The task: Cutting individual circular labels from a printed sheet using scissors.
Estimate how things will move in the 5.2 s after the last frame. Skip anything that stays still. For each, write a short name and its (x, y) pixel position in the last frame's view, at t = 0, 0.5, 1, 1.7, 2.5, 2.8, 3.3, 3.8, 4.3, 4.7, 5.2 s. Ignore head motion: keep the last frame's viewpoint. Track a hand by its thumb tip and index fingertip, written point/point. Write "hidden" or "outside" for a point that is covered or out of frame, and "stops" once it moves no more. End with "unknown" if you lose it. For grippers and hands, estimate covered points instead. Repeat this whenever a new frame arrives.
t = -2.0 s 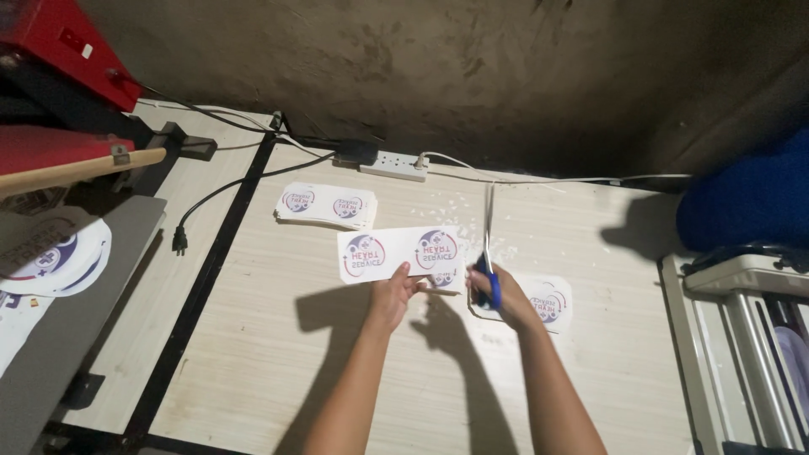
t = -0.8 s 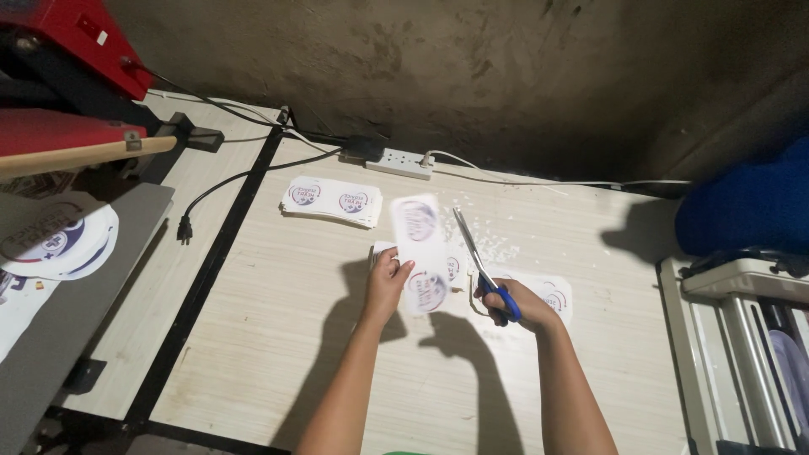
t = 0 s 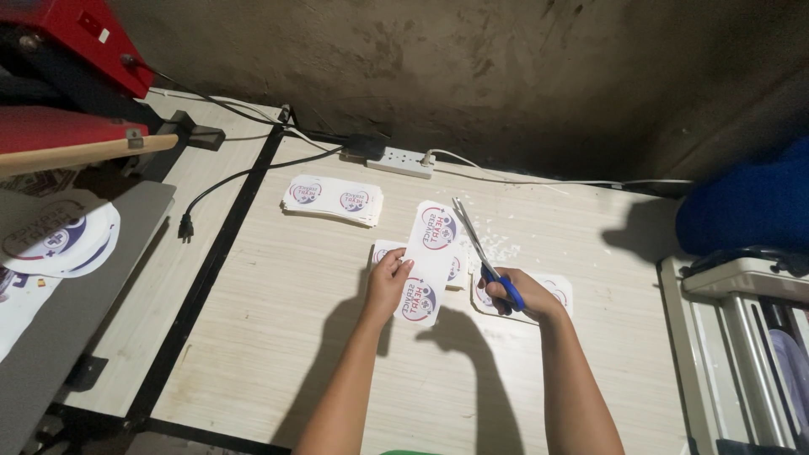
blue-handled scissors: (482, 253) (484, 255) (519, 229) (586, 282) (567, 280) (452, 260) (434, 272) (447, 265) (490, 262) (481, 273) (480, 253)
white sheet with two round labels: (427, 263) (427, 265) (463, 288) (534, 287) (523, 292) stops
white sheet with two round labels: (399, 257) (399, 257) (399, 257) (399, 257) (399, 257) (399, 257) (399, 257) (424, 255) (415, 255) (405, 237) (408, 230)
left hand: (412, 261)/(412, 252) (409, 265)/(410, 256) (443, 287)/(444, 275) (497, 300)/(499, 285) (412, 278)/(405, 268) (384, 273)/(365, 261) (386, 274)/(376, 269) (402, 258)/(398, 257) (409, 270)/(414, 270) (395, 255)/(404, 254) (401, 248)/(411, 248)
right hand: (490, 289)/(482, 290) (485, 286)/(487, 289) (499, 258)/(506, 255) (574, 302)/(582, 295) (548, 295)/(563, 285) (449, 282)/(462, 267) (441, 297)/(450, 286) (435, 291)/(454, 283) (469, 284)/(476, 282) (487, 304)/(481, 308) (486, 285)/(477, 285)

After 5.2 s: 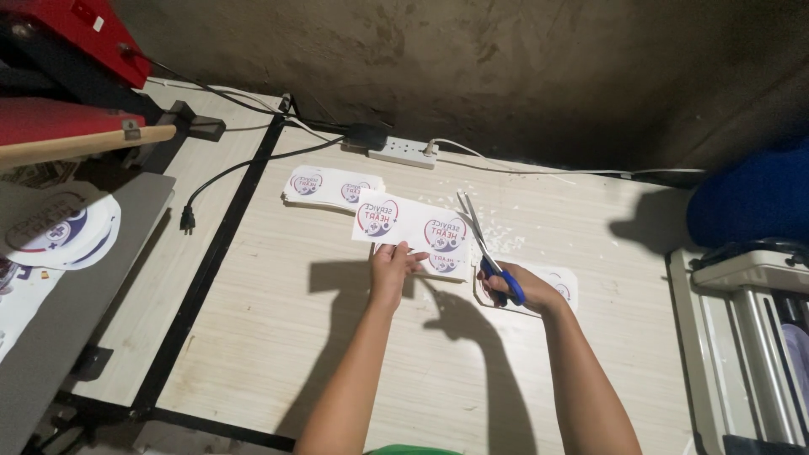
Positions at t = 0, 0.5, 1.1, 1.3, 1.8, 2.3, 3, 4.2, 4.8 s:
blue-handled scissors: (484, 249) (489, 253) (492, 244) (491, 243) (494, 243) (517, 210) (498, 255) (503, 256) (503, 244)
white sheet with two round labels: (410, 225) (415, 228) (444, 264) (444, 263) (443, 265) (456, 270) (416, 226) (432, 241) (457, 260)
left hand: (404, 243)/(413, 243) (404, 243)/(411, 242) (428, 257)/(428, 270) (427, 258)/(429, 270) (426, 259)/(428, 271) (436, 261)/(450, 266) (417, 244)/(422, 241) (425, 247)/(421, 234) (446, 264)/(446, 244)
right hand: (490, 281)/(481, 281) (494, 284)/(490, 286) (501, 275)/(492, 273) (495, 273)/(491, 272) (494, 272)/(499, 271) (497, 239)/(500, 238) (511, 290)/(493, 289) (510, 289)/(500, 287) (519, 278)/(504, 274)

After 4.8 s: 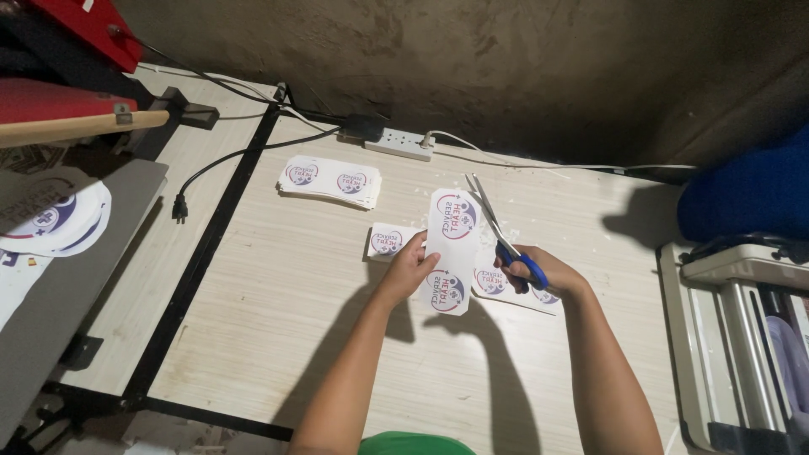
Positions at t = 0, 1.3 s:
blue-handled scissors: (498, 235) (526, 221)
white sheet with two round labels: (450, 252) (473, 277)
left hand: (440, 255)/(440, 235) (459, 272)/(462, 248)
right hand: (513, 268)/(498, 265) (510, 236)/(514, 234)

